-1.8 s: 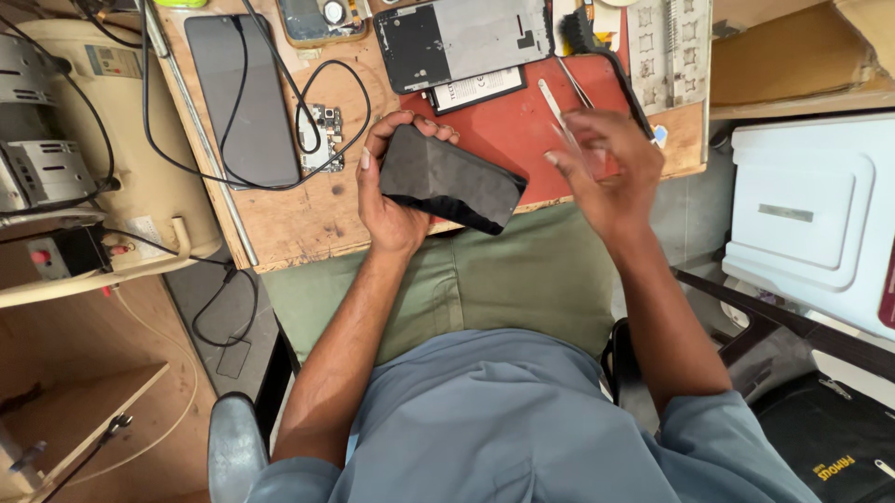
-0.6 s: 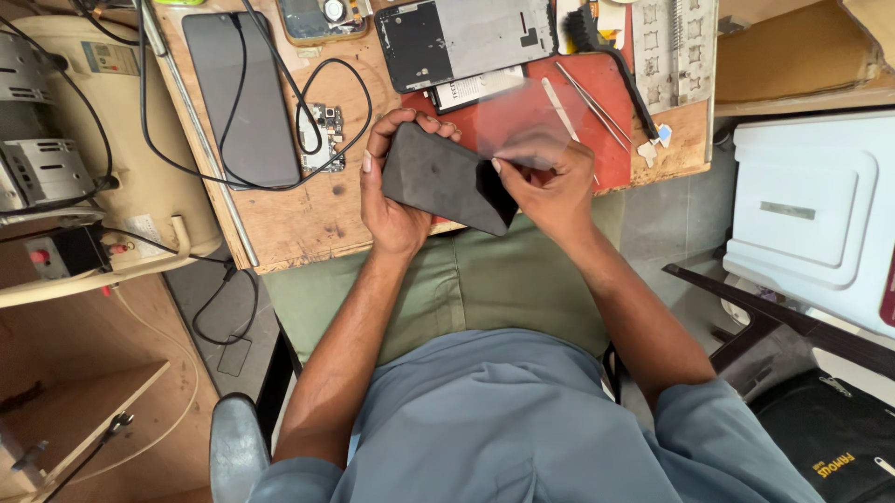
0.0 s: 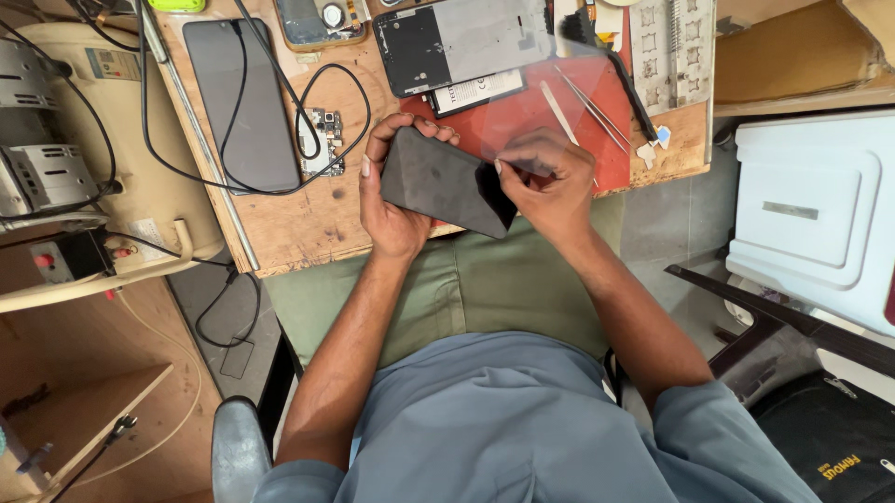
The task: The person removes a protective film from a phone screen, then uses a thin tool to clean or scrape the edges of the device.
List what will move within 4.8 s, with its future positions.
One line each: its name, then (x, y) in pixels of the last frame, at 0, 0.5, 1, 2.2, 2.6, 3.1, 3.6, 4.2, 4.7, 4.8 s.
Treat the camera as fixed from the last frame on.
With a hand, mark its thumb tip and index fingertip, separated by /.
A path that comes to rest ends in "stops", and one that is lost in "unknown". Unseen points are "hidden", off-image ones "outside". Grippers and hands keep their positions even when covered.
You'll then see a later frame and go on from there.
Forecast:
clear plastic film sheet: (538, 106) (533, 105) (533, 91) (534, 126) (531, 130) (511, 145) (500, 155) (545, 115) (513, 184) (514, 195)
left hand: (363, 160)/(411, 122) (367, 160)/(410, 121) (366, 157)/(411, 121) (364, 154)/(412, 119) (363, 154)/(411, 120) (364, 154)/(411, 120) (365, 154)/(412, 122) (366, 154)/(413, 124) (371, 156)/(418, 136) (372, 156)/(419, 138)
right hand: (502, 162)/(503, 156) (502, 163)/(501, 160) (494, 163)/(497, 153) (490, 161)/(498, 152) (486, 160)/(495, 152) (483, 161)/(493, 154) (483, 165)/(487, 158) (488, 164)/(491, 158) (487, 177)/(499, 175) (488, 180)/(500, 179)

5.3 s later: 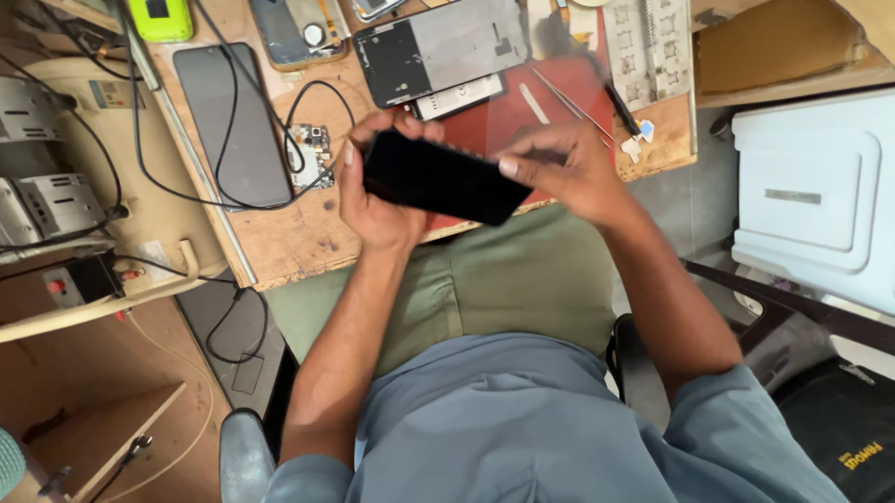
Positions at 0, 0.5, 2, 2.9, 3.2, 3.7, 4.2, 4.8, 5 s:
black smartphone: (445, 177) (477, 153) (478, 160) (474, 162) (478, 166) (487, 166) (477, 162) (480, 170) (485, 171)
clear plastic film sheet: (543, 101) (520, 94) (548, 218) (508, 98) (507, 102) (483, 128) (498, 194) (514, 175) (542, 142)
left hand: (351, 152)/(392, 127) (473, 171)/(455, 129) (479, 186)/(468, 133) (480, 185)/(456, 126) (482, 181)/(465, 150) (480, 180)/(461, 152) (475, 178)/(454, 151) (482, 189)/(457, 154) (481, 191)/(458, 154)
right hand: (507, 168)/(502, 163) (517, 144)/(519, 131) (550, 151)/(557, 156) (495, 144)/(503, 139) (498, 143)/(501, 141) (501, 162)/(505, 143) (554, 190)/(529, 158) (573, 191)/(562, 170) (564, 179)/(564, 163)

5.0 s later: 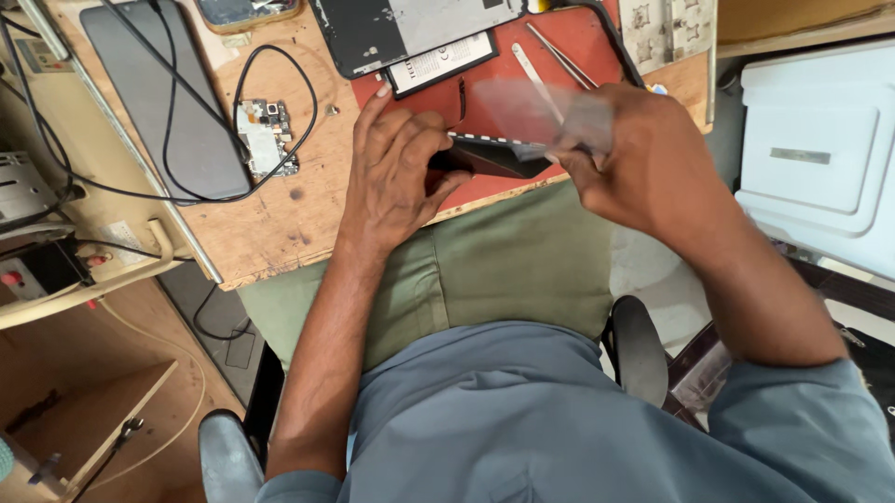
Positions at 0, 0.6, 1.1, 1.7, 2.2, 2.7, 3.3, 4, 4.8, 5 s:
black smartphone: (473, 152) (474, 152) (471, 151) (467, 146) (468, 151) (461, 151) (452, 154) (442, 152) (460, 153) (467, 150)
clear plastic film sheet: (538, 117) (574, 90) (569, 160) (493, 204) (458, 199) (477, 130) (458, 151) (421, 177) (598, 173) (612, 84)
left hand: (469, 174)/(441, 135) (471, 171)/(446, 138) (470, 171)/(446, 138) (468, 168)/(442, 140) (468, 173)/(440, 142) (409, 121)/(405, 112) (385, 115)/(395, 135) (392, 119)/(390, 137) (376, 126)/(375, 150) (375, 126)/(373, 148)
right hand: (564, 160)/(564, 142) (551, 153)/(558, 145) (549, 159)/(559, 144) (528, 143)/(547, 148) (503, 145)/(510, 138) (520, 154)/(520, 142) (498, 145)/(504, 141) (478, 144)/(477, 137) (559, 140)/(562, 126) (560, 143)/(562, 126)

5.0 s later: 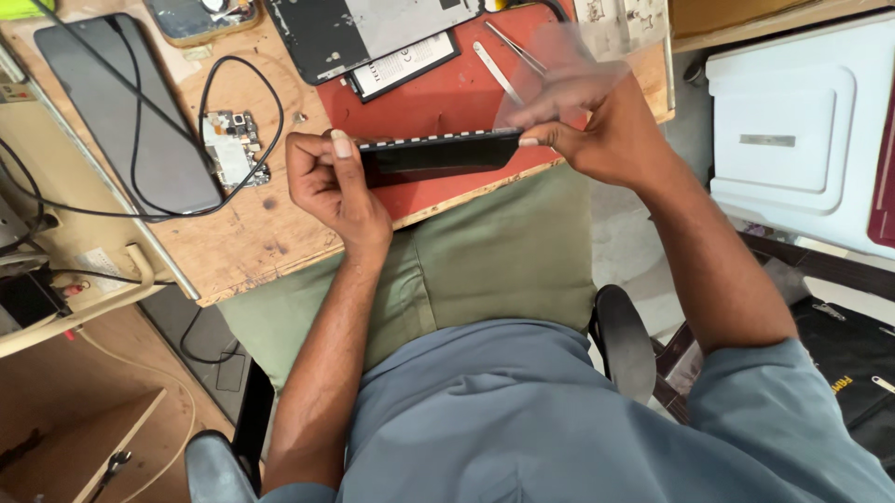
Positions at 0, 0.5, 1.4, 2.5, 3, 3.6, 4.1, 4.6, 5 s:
clear plastic film sheet: (562, 78) (576, 120) (583, 197) (582, 192) (599, 158) (594, 119) (569, 105) (589, 189) (609, 148)
left hand: (337, 136)/(337, 157) (339, 142)/(335, 155) (341, 140)/(336, 158) (343, 142)/(337, 162) (342, 141)/(336, 161) (339, 140)/(337, 163) (340, 138)/(337, 160) (334, 144)/(332, 160) (423, 151)/(414, 136)
right hand: (520, 139)/(520, 122) (530, 138)/(534, 124) (536, 142)/(546, 139) (538, 145)/(539, 137) (535, 151)/(541, 146) (526, 146)/(535, 142) (524, 156)/(535, 156) (527, 137)/(535, 130) (522, 125)/(527, 117)

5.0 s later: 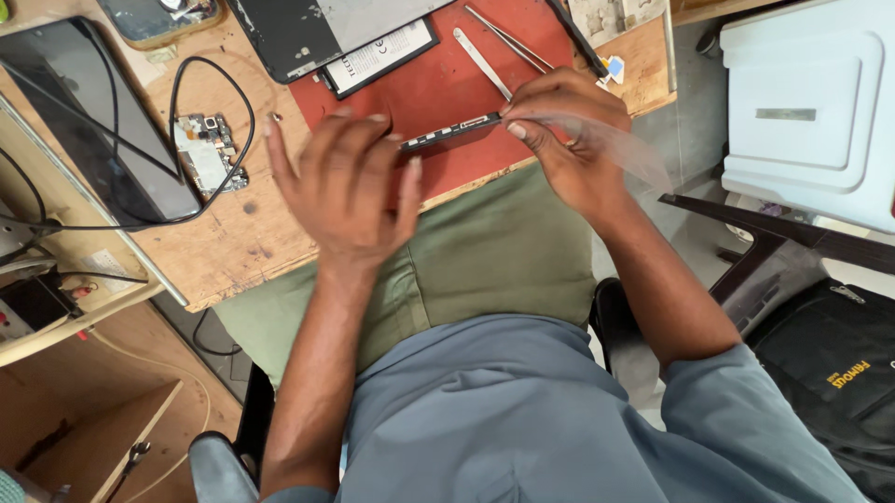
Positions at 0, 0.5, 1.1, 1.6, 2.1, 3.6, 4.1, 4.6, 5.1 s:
black smartphone: (413, 144) (403, 151) (399, 156) stops
clear plastic film sheet: (601, 145) (547, 202) (563, 170) (566, 131) (502, 155) (567, 190) (563, 211) (575, 198) (568, 184)
left hand: (400, 159)/(388, 144) (441, 163)/(435, 149) (448, 157)/(431, 149) (448, 156)/(433, 153) (437, 157)/(435, 152) (450, 155)/(437, 152) stops
right hand: (505, 124)/(511, 114) (499, 126)/(502, 115) (505, 129)/(507, 121) (503, 140)/(508, 135) (504, 134)/(511, 124) (503, 146)/(511, 136) (506, 142)/(511, 135) stops

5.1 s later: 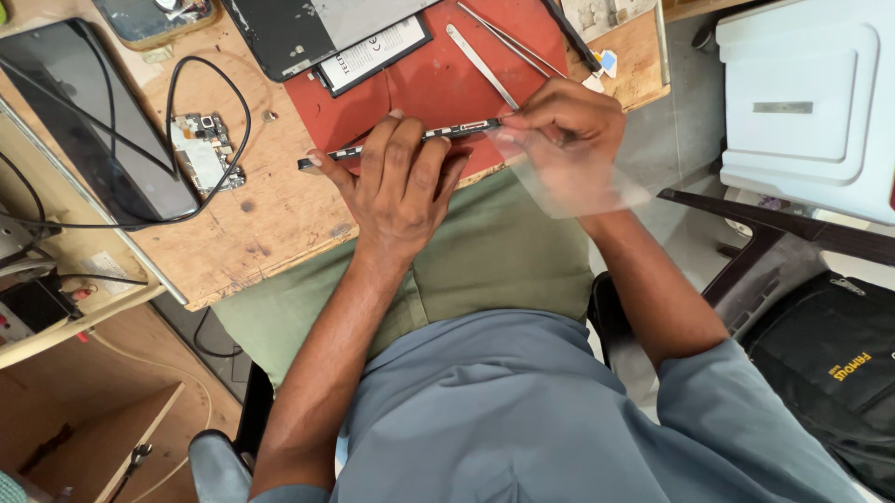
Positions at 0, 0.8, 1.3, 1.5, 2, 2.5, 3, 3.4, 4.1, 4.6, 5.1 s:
clear plastic film sheet: (571, 176) (550, 186) (560, 158) (500, 149) (534, 130) (532, 120) (482, 59) (484, 62) (507, 90) (468, 69) (476, 80)
left hand: (456, 152)/(438, 141) (456, 154)/(438, 137) (459, 153)/(440, 141) (460, 152)/(441, 138) (456, 155)/(438, 138) (453, 152)/(428, 115) (475, 149)/(423, 88) stops
right hand: (504, 131)/(509, 123) (499, 137)/(508, 135) (510, 134)/(515, 128) (516, 128)/(521, 124) (493, 138)/(487, 117) (497, 138)/(495, 134) (492, 104)/(498, 98) (495, 114)/(497, 108) (494, 137)/(496, 137) (491, 109)/(498, 77) (505, 129)/(479, 56)

